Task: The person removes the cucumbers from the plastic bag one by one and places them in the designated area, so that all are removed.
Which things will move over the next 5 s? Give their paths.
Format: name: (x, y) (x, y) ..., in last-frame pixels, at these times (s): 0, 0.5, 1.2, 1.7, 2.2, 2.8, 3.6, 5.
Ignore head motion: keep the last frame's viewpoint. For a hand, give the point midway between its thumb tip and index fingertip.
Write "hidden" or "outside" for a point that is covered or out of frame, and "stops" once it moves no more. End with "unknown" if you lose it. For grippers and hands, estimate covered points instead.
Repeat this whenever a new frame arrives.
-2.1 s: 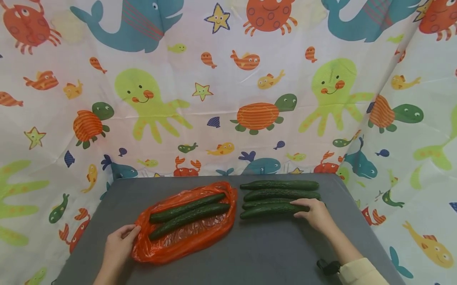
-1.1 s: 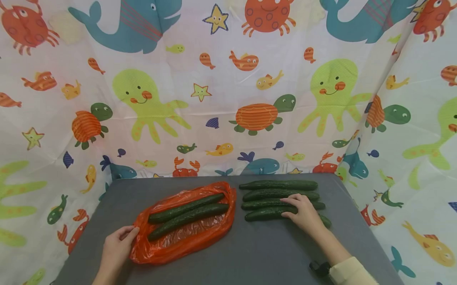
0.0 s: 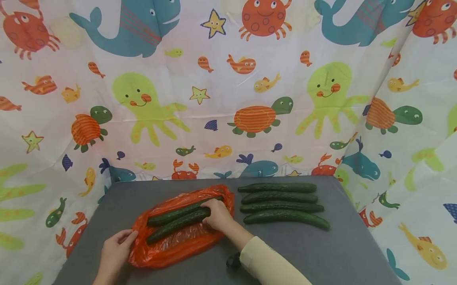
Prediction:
long green cucumber: (186, 221) (185, 221) (182, 213) (182, 206) (184, 200) (193, 192) (223, 189) (274, 212)
right hand: (204, 211) (204, 213) (198, 203) (199, 197) (202, 193) (215, 187) (240, 186) (289, 213)

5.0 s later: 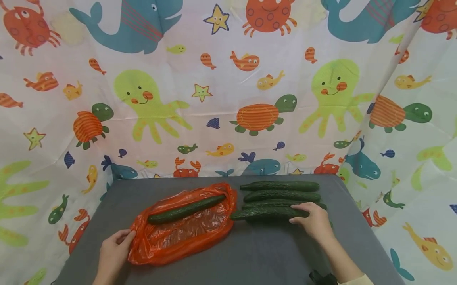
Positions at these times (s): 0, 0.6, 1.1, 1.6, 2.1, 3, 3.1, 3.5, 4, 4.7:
long green cucumber: (277, 211) (286, 225) stops
right hand: (291, 212) (300, 225) (301, 224) (281, 210) (251, 203) (209, 197) (207, 198) (205, 205) (206, 210) (201, 203)

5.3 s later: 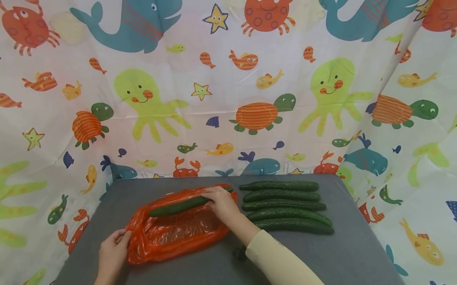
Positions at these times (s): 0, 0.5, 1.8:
straighter green cucumber: (191, 203) (202, 202) (274, 228)
right hand: (205, 197) (222, 198) (291, 223)

